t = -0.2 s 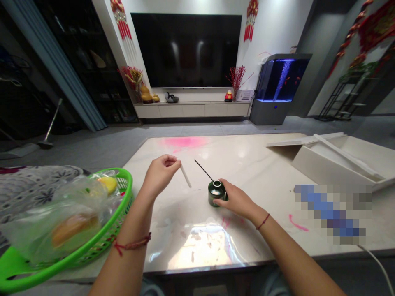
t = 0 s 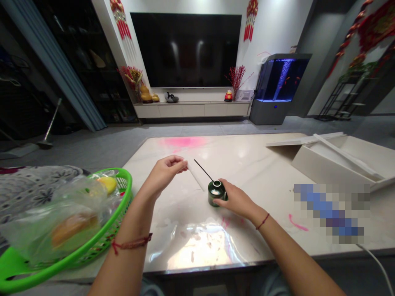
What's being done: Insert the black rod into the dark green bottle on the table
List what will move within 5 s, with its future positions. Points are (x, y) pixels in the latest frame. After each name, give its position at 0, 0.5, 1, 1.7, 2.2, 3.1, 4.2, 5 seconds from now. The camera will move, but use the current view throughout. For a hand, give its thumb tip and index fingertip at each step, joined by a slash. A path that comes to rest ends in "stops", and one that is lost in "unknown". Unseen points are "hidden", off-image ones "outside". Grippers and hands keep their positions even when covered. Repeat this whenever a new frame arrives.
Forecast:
translucent white plastic dropper: (194, 178) (214, 173) (215, 175) (213, 179) hidden hidden (214, 179) hidden
left hand: (189, 162)/(186, 165) (213, 169)/(212, 168) (214, 174)/(215, 174) (216, 179)/(213, 178) (217, 181)/(214, 181) (217, 181)/(213, 182) (215, 183)/(214, 179) (208, 168)/(204, 169)

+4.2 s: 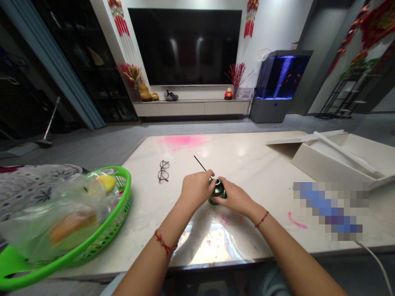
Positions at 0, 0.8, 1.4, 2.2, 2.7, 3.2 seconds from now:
dark green bottle with black rod: (218, 191) (216, 191) (216, 191) (214, 190) (214, 182) (212, 174)
translucent white plastic dropper: (214, 178) hidden hidden (195, 188) hidden hidden
left hand: (214, 181)/(213, 177) (206, 166)/(202, 167) (205, 196)/(202, 192) (191, 189)/(194, 188) stops
right hand: (215, 199)/(215, 184) (215, 201)/(216, 179) (215, 204)/(215, 178) (208, 194)/(214, 181) (210, 188)/(215, 174) (210, 179)/(210, 165)

